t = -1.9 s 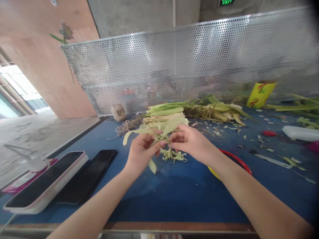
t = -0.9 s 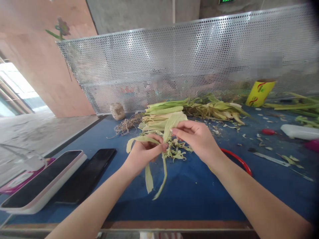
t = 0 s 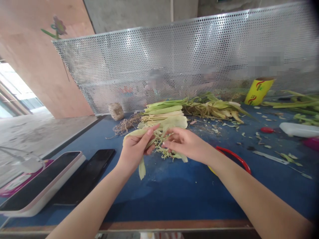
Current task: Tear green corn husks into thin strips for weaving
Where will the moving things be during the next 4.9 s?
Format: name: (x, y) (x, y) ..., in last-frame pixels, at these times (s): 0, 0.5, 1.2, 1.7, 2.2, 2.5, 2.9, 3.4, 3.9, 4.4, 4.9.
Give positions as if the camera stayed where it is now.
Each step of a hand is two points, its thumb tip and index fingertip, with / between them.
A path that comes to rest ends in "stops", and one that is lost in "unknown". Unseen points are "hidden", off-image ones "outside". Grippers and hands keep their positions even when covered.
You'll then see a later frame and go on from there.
pale green corn husk strips, woven together: (159, 135) (160, 138) (161, 135) (162, 135) (160, 137) (165, 140) (159, 137) (161, 138) (161, 139) (156, 138) (158, 138)
left hand: (155, 130)/(160, 126) (158, 135)/(161, 127) (152, 129)/(156, 124) (164, 141)/(161, 129) (164, 140)/(164, 148) (169, 146)/(169, 148) (163, 138)/(164, 142) (163, 138)/(162, 143) (164, 140)/(162, 144) (159, 137)/(155, 135) (157, 133)/(158, 134)
right hand: (162, 144)/(162, 139) (160, 142)/(156, 135) (164, 136)/(164, 139) (167, 133)/(163, 134) (162, 138)/(156, 129) (166, 134)/(166, 136) (162, 146)/(161, 142) (169, 143)/(172, 144) (169, 145)/(175, 151) (157, 155)/(165, 158) (162, 147)/(174, 157)

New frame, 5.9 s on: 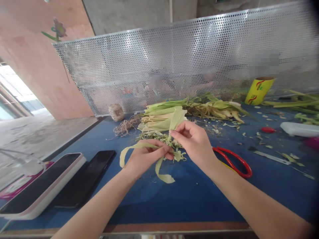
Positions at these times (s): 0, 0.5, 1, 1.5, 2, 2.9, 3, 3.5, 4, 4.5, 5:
pale green corn husk strips, woven together: (165, 145) (156, 138) (159, 136) (161, 138) (160, 140) (163, 142) (162, 143) (158, 141) (162, 146) stops
left hand: (170, 147)/(171, 152) (156, 136)/(162, 134) (159, 136)/(164, 134) (162, 140)/(161, 141) (163, 144)/(164, 142) (165, 144)/(161, 147) (165, 144)/(162, 148) (163, 143)/(159, 147) (167, 151)/(165, 153) (165, 155)/(170, 149) (162, 152)/(168, 149)
right hand: (170, 132)/(177, 136) (164, 153)/(155, 152) (165, 147)/(161, 135) (164, 141)/(165, 142) (164, 143)/(164, 140) (175, 130)/(186, 113) (182, 129)/(184, 119) (175, 143)/(160, 142) (169, 151)/(164, 154) (172, 142)/(170, 146) (170, 144)/(170, 145)

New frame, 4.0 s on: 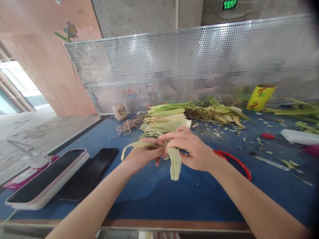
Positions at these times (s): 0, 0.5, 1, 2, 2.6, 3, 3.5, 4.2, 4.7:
pale green corn husk strips, woven together: (165, 145) (167, 146) (167, 146) (161, 148) (170, 151) (165, 143) (158, 150) (163, 154) (165, 147)
left hand: (170, 150)/(168, 152) (168, 154)/(173, 149) (165, 151)/(171, 149) (165, 150)/(161, 154) (171, 152)/(166, 153) (170, 150)/(166, 152) (176, 159)/(171, 160) (178, 160)/(175, 167) (180, 160)/(180, 162)
right hand: (172, 150)/(167, 153) (175, 142)/(173, 145) (173, 144)/(173, 145) (170, 154)/(166, 157) (176, 150)/(169, 156) (171, 145)/(162, 141) (166, 151)/(161, 154) (164, 150)/(159, 152) (171, 137)/(168, 137)

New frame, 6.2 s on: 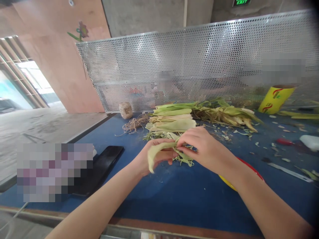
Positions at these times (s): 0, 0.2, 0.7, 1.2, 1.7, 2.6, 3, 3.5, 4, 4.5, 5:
pale green corn husk strips, woven together: (170, 145) (169, 145) (171, 142) (173, 140) (175, 141) (178, 141) (193, 132) (182, 137) (182, 137) (181, 134) (173, 140)
left hand: (181, 156)/(182, 147) (181, 155)/(181, 148) (182, 154)/(181, 152) (181, 151)/(175, 138) (182, 151)/(166, 138) (182, 151)/(164, 139) (183, 159)/(169, 146) (150, 123)/(172, 134) (173, 139)/(171, 135) (164, 132)/(152, 123) (182, 148)/(177, 133)
right hand: (180, 148)/(181, 152) (182, 146)/(176, 150) (182, 145)/(177, 135) (173, 149)/(172, 141) (172, 150)/(174, 147) (179, 143)/(181, 134) (196, 121)/(201, 121) (186, 127)/(181, 131) (183, 129)/(176, 128) (182, 130)/(176, 130) (177, 139)/(172, 140)

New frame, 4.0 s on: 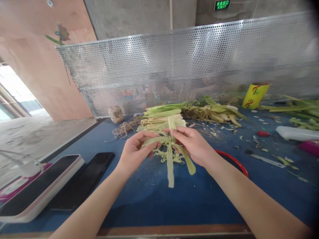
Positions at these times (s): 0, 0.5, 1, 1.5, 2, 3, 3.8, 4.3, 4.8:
pale green corn husk strips, woven together: (169, 139) (167, 136) (161, 143) (161, 142) (160, 138) (157, 139) (157, 136) (162, 138) (162, 138)
left hand: (160, 142)/(158, 138) (149, 136)/(138, 128) (169, 150)/(164, 136) (172, 151)/(169, 155) (159, 137)/(167, 142) (151, 131)/(156, 127) (151, 133)/(154, 126) (165, 148)/(162, 156) (164, 148)/(161, 151)
right hand: (169, 131)/(163, 131) (169, 132)/(164, 132) (164, 142)/(160, 143) (164, 139)/(168, 145) (167, 132)/(164, 130) (159, 147)/(160, 131) (163, 139)/(163, 138) (165, 137)/(164, 136) (168, 132)/(164, 132)

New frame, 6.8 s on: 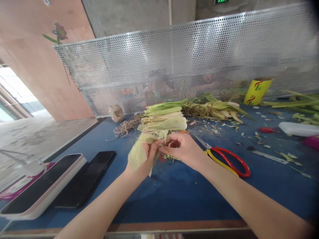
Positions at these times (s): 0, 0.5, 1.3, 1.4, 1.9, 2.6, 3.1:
pale green corn husk strips, woven together: (156, 141) (163, 138) (162, 139) (162, 140) (161, 141) (160, 141) (159, 139)
left hand: (159, 140)/(160, 149) (168, 146)/(164, 135) (168, 142)/(168, 144) (168, 142)/(168, 144) (171, 144)/(172, 143) (166, 142)/(165, 147) (156, 133)/(157, 124)
right hand: (157, 152)/(164, 153) (164, 140)/(166, 142) (165, 135)/(157, 134) (164, 136)/(156, 137) (166, 134)/(160, 137) (170, 143)/(169, 142) (159, 148)/(154, 142)

